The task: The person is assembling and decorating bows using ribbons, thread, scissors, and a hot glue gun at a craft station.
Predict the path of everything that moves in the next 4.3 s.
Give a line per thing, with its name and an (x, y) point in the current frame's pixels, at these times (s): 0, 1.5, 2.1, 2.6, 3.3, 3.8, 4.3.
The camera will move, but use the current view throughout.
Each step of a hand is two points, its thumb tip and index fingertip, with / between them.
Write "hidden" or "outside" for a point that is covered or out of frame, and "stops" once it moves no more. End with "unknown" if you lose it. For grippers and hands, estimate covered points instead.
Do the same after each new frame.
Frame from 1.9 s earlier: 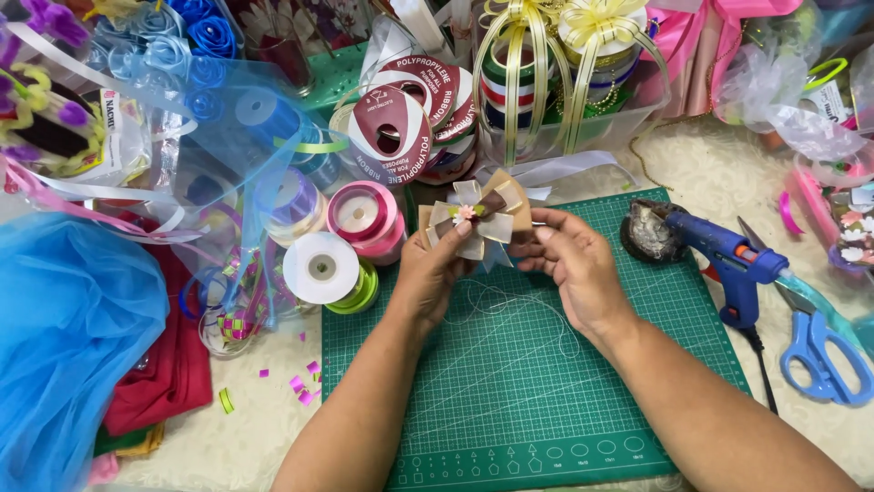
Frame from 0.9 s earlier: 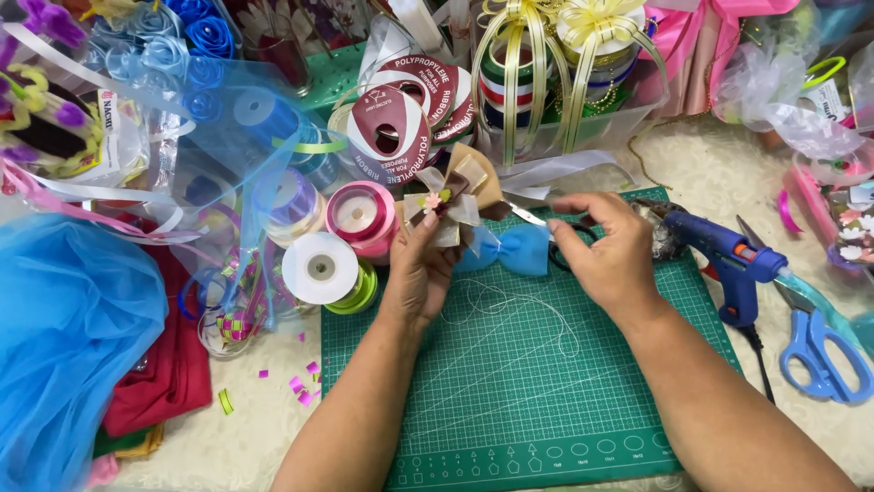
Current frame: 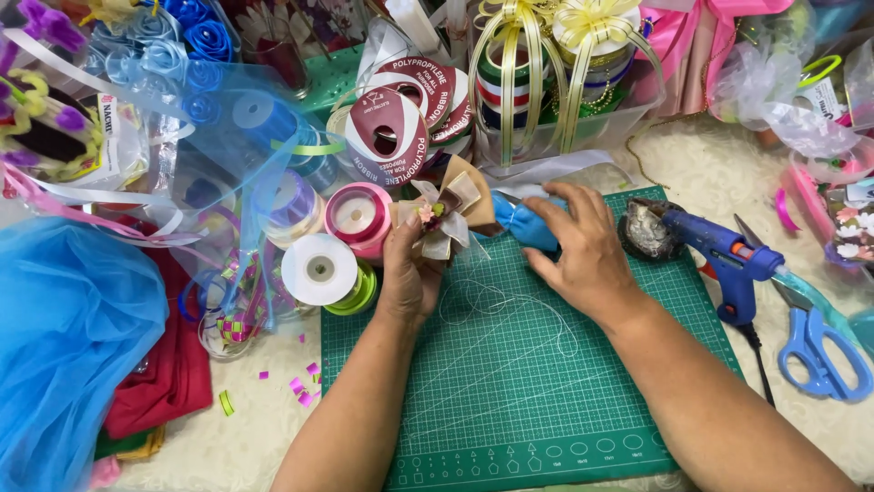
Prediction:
tan layered bow with flower: (444, 212) (511, 299) (503, 307) stops
blue tulle bow: (523, 220) (510, 220) (510, 222) (506, 222) (508, 231) (505, 246) (508, 254)
loose white thread with needle: (523, 306) (618, 308) hidden hidden (650, 315) stops
left hand: (414, 209)/(428, 208) (507, 282)/(489, 289) (465, 230)/(448, 201) (475, 232)/(453, 203) (501, 248)/(482, 227) (503, 251)/(477, 216) (512, 266)/(483, 214)
right hand: (527, 249)/(527, 203) (620, 362)/(576, 344) (586, 277)/(566, 251) (544, 226)/(548, 185) (525, 232)/(535, 217) (509, 257)/(522, 218) (507, 257)/(522, 220)

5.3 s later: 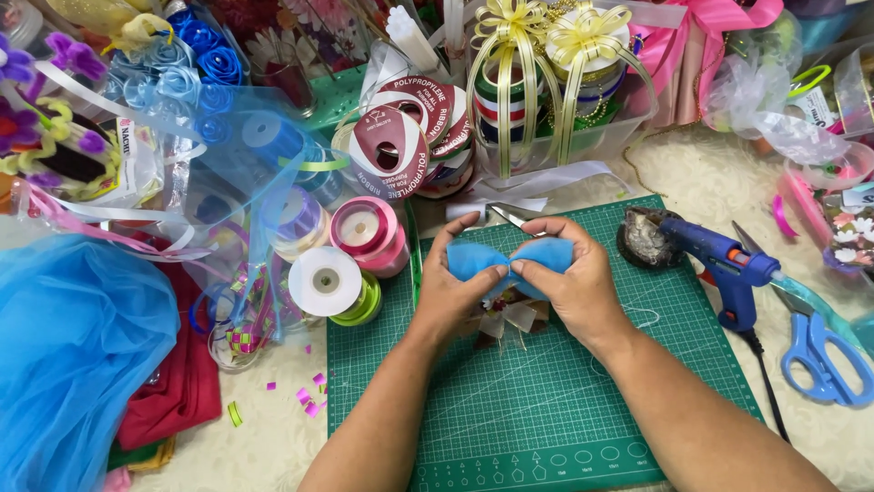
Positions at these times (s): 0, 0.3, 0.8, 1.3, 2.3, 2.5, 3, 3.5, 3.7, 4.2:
tan layered bow with flower: (507, 317) (507, 317) (507, 317) (507, 317) (507, 317) (507, 317) (508, 306) (531, 317) stops
blue tulle bow: (509, 264) (508, 264) (510, 253) (510, 254) (495, 236) (484, 228) (479, 231) (498, 242) (500, 251) (502, 241)
left hand: (506, 272)/(474, 215) (505, 273)/(471, 211) (494, 259)/(452, 205) (483, 248)/(447, 203) (470, 242)/(432, 203) (451, 236)/(430, 206) (444, 236)/(436, 213) (461, 243)/(455, 214) (457, 236)/(457, 215) (476, 247)/(461, 219)
right hand: (508, 268)/(520, 232) (507, 269)/(518, 236) (506, 260)/(530, 215) (508, 262)/(527, 218) (526, 240)/(550, 193) (541, 252)/(544, 231) (544, 293)/(533, 263) (538, 242)/(542, 208) (533, 249)/(536, 213) (540, 232)/(550, 203)

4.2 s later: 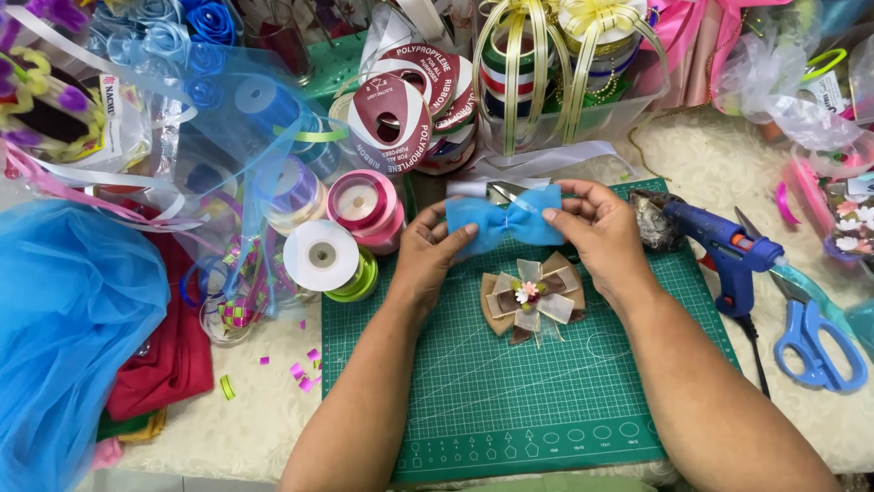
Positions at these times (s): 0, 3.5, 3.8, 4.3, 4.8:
left hand: (479, 226)/(463, 197) (411, 457)/(398, 445) (562, 458)/(554, 446) (538, 418)/(514, 446) (529, 401)/(514, 437)
right hand: (545, 213)/(556, 183) outside/(860, 391) (572, 464)/(557, 439) (534, 437)/(532, 419) (528, 423)/(536, 421)

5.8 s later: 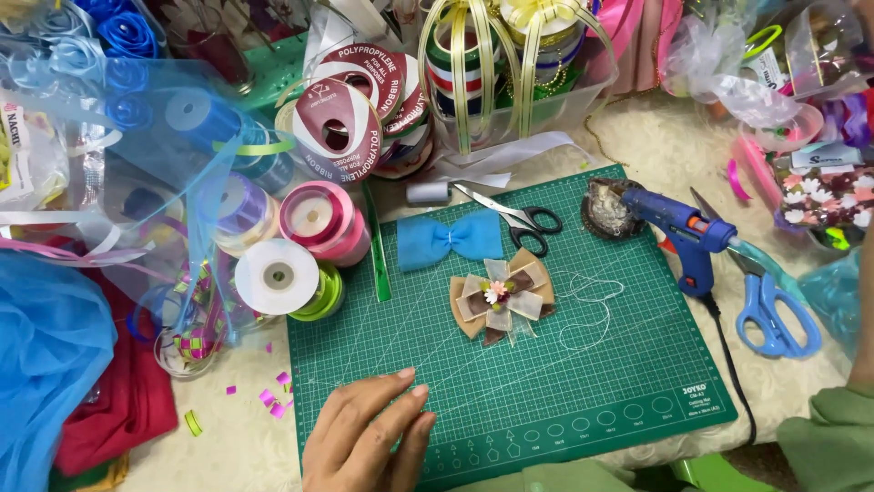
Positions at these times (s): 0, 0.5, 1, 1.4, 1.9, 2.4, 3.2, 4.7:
sheer white gold-edged ribbon strip: hidden hidden (650, 93) (456, 272) (446, 241) (500, 260) (493, 262) (486, 243)
left hand: (430, 410)/(425, 393) (393, 387)/(383, 379) (412, 355)/(458, 309) (424, 246)/(455, 229) (416, 226)/(432, 206) (460, 262)/(477, 268) (484, 270)/(486, 276) (486, 258)/(485, 259)

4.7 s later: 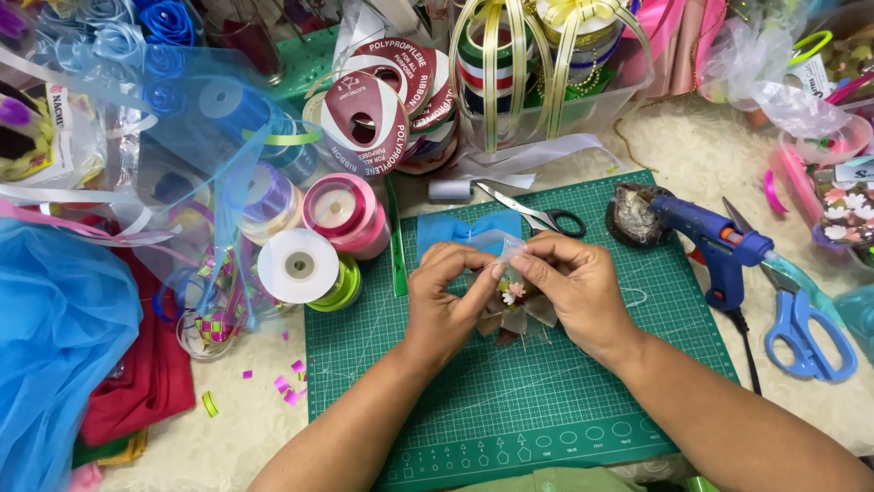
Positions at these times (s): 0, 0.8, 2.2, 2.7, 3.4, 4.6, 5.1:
left hand: (502, 265)/(501, 266) (498, 261)/(492, 231) (506, 261)/(498, 239) (506, 260)/(499, 243) (512, 264)/(508, 248) (512, 264)/(505, 247) (506, 262)/(506, 260)
right hand: (509, 260)/(503, 266) (513, 263)/(513, 274) (508, 259)/(504, 261) (505, 262)/(504, 263) (512, 248)/(512, 249) (508, 259)/(509, 257) (508, 263)/(510, 261)

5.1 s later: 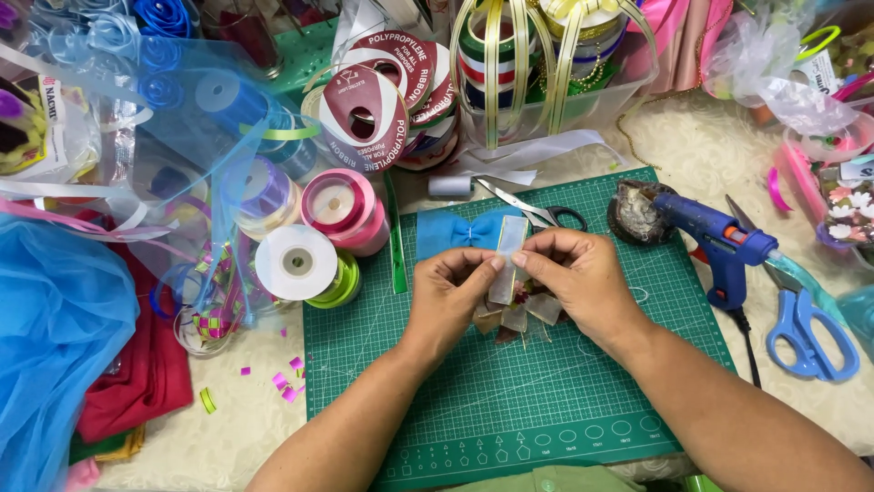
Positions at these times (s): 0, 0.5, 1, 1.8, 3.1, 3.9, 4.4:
sheer white gold-edged ribbon strip: (508, 258) (508, 264) (512, 266) (514, 265) (506, 258) (396, 222) (413, 239)
loose white thread with needle: (639, 295) (639, 295) (639, 295) (639, 295) (639, 295) (639, 295) (600, 326)
left hand: (507, 259)/(507, 257) (515, 264)/(512, 264) (520, 269)/(517, 268) (522, 271)/(520, 269) (513, 261)/(512, 261) (396, 227)/(405, 234) (413, 243)/(416, 251)
right hand: (509, 260)/(510, 258) (517, 252)/(519, 242) (516, 250)/(518, 250) (517, 244)/(521, 246) (515, 260)/(511, 261) (609, 308)/(604, 299) (593, 305)/(593, 304)

